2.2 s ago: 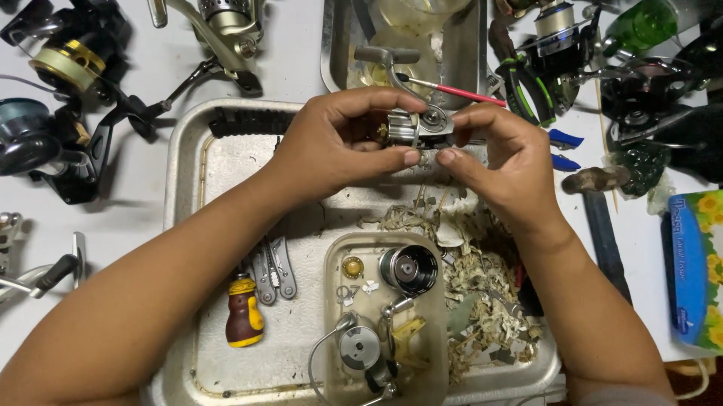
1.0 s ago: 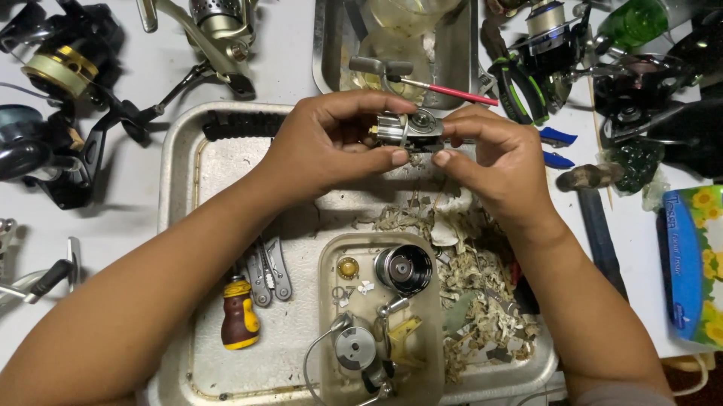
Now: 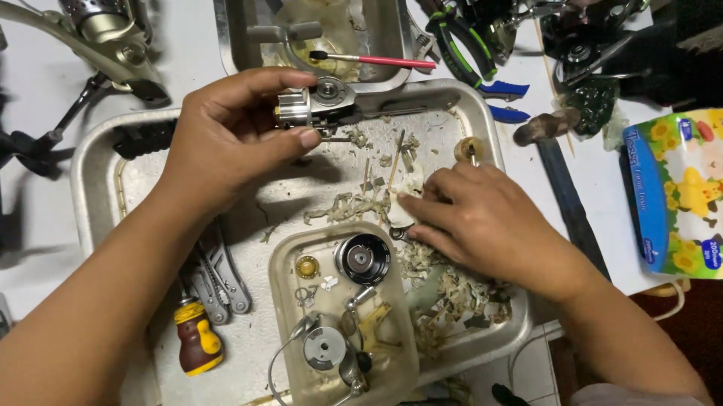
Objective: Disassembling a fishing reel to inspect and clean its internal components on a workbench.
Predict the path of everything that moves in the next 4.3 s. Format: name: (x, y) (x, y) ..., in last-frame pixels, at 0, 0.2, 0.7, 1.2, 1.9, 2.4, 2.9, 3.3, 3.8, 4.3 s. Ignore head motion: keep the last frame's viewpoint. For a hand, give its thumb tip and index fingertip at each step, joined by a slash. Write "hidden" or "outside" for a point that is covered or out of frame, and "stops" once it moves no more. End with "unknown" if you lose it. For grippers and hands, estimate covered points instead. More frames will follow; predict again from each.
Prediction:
silver fishing reel body: (321, 101) (320, 104) (312, 99) (309, 98) (312, 95) (311, 97) (310, 88) stops
thin wooden stick: hidden hidden hidden hidden (407, 145) (414, 139) (422, 130) (430, 122) (404, 149) (400, 151)
crumpled white tissue: (403, 205) (403, 202) (419, 232) (420, 250) stops
left hand: (317, 137)/(311, 82) (316, 140)/(307, 83) (312, 138)/(301, 82) (307, 138)/(298, 81) (309, 136)/(306, 80) (309, 134)/(305, 81) (307, 128)/(303, 70) stops
right hand: (413, 234)/(404, 202) (404, 222)/(401, 209) (438, 251)/(426, 244) (382, 183)/(364, 171) (443, 147)/(431, 143) (383, 177)/(375, 177) (361, 168)/(350, 167) (405, 122)/(408, 118) (384, 148)/(382, 144) (383, 149)/(376, 142)

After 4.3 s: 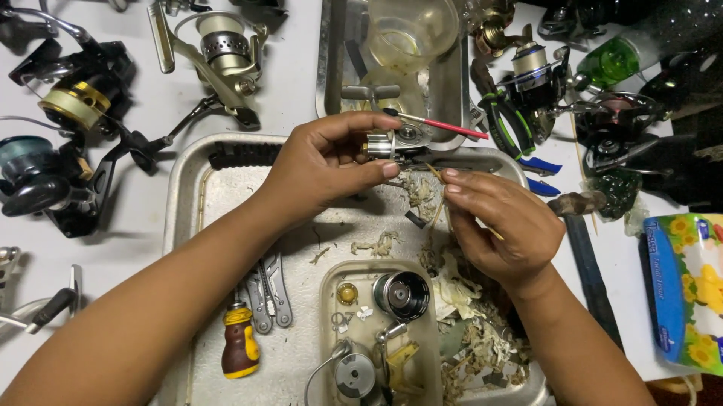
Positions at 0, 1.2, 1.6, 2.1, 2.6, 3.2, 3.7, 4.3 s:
silver fishing reel body: (401, 141) (403, 142) (403, 142) (403, 143) (403, 143) (417, 176) (418, 197) (427, 178)
left hand: (392, 173)/(396, 127) (393, 173)/(397, 127) (395, 174)/(399, 130) (394, 173)/(398, 130) (393, 177)/(398, 131) (398, 206)/(414, 163) (398, 224)/(419, 186) (403, 187)/(409, 142)
right hand: (449, 198)/(446, 191) (440, 199)/(442, 196) (445, 198)/(445, 197) (443, 204)/(442, 199) (458, 229)/(444, 220) (471, 168)/(470, 123) (423, 183)/(409, 155) (439, 165)/(431, 155)

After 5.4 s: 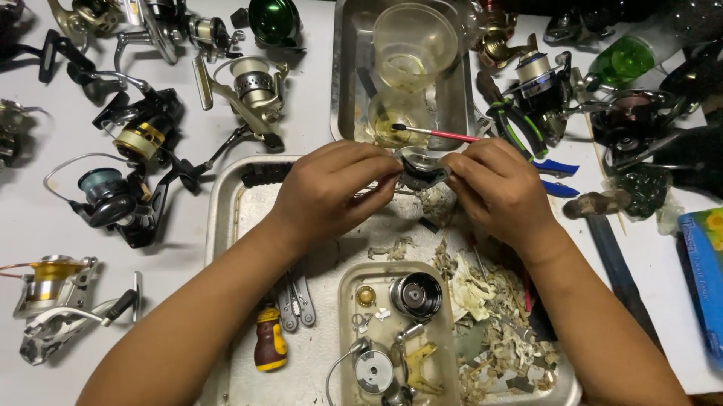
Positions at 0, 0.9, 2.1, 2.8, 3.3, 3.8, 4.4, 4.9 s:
silver fishing reel body: (421, 168) (421, 169) (408, 167) (384, 150) (407, 175) (407, 174) (403, 177) (406, 181)
left hand: (398, 175)/(402, 169) (340, 141)/(353, 157) (420, 202)/(398, 131) (389, 183)/(380, 116) (408, 202)/(412, 145) (411, 203)/(421, 153) (401, 197)/(416, 151) (401, 205)/(416, 159)
right hand: (446, 167)/(444, 160) (447, 165)/(444, 161) (436, 183)/(435, 174) (478, 163)/(465, 151) (434, 194)/(431, 174) (435, 190)/(437, 174) (435, 187)/(436, 180) (432, 192)/(436, 184)

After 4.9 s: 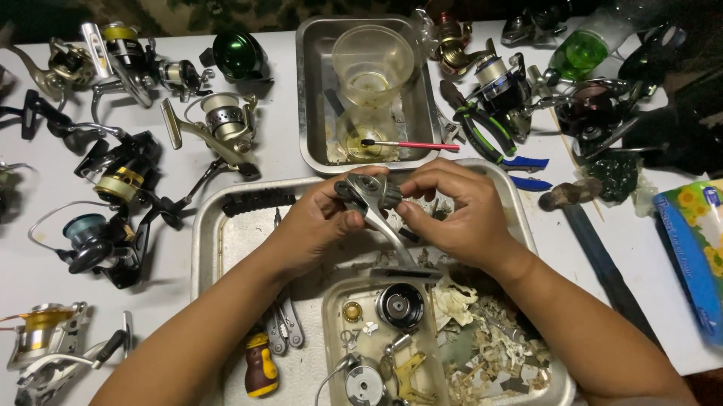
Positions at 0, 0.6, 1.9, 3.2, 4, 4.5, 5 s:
left hand: (364, 217)/(380, 172) (370, 233)/(389, 179) (362, 202)/(376, 164) (365, 204)/(378, 164) (362, 201)/(374, 165) (368, 208)/(379, 170) (361, 210)/(373, 172)
right hand: (395, 202)/(398, 194) (407, 196)/(407, 199) (408, 193)/(412, 181) (412, 194)/(416, 184) (404, 197)/(405, 180) (411, 195)/(408, 189) (405, 193)/(404, 190)

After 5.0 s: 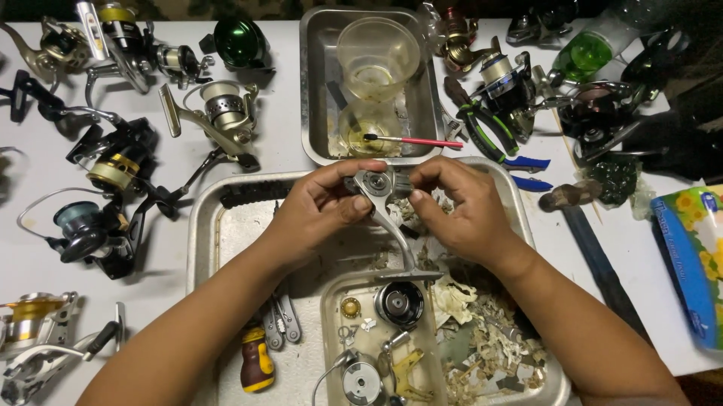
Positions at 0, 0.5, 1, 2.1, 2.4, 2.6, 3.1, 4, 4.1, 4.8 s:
left hand: (366, 206)/(378, 167) (366, 208)/(375, 171) (366, 203)/(376, 166) (365, 206)/(377, 169) (371, 209)/(383, 170) (367, 213)/(379, 175) (364, 206)/(376, 170) (367, 203)/(379, 164) (366, 205)/(378, 168) (360, 192)/(370, 153)
right hand: (410, 189)/(408, 186) (415, 185)/(407, 195) (409, 192)/(405, 182) (423, 184)/(412, 201) (412, 194)/(409, 189) (422, 186)/(416, 210) (422, 186)/(410, 197) (411, 194)/(404, 193) (415, 188)/(406, 201) (416, 179)/(405, 191)

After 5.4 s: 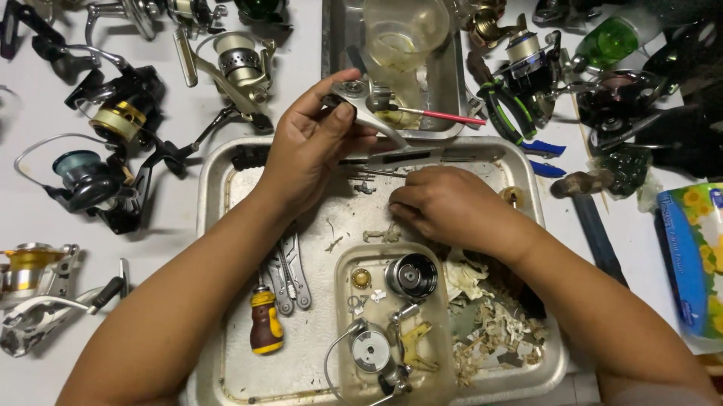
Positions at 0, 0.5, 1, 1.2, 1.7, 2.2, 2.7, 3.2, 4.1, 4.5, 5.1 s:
silver fishing reel body: (357, 96) (359, 95) (395, 128) (398, 134) (414, 149) (422, 145) (407, 141) (392, 166) (385, 174) stops
left hand: (350, 114)/(355, 74) (351, 111)/(358, 71) (375, 134)/(390, 104) (383, 144)/(394, 111) (400, 161)/(404, 115) (401, 159)/(405, 123) (397, 160)/(398, 132) (382, 190)/(381, 143) (374, 199)/(380, 155) (373, 199)/(379, 153) (375, 193)/(385, 153)
right hand: (394, 213)/(399, 213) (380, 258)/(377, 249) (427, 156)/(429, 128) (425, 149)/(425, 132) (436, 153)/(429, 153) (451, 145)/(438, 151) (442, 147)/(436, 162) (421, 170)/(423, 164) (414, 183)/(420, 172) (416, 182)/(423, 171) (419, 185)/(421, 183)

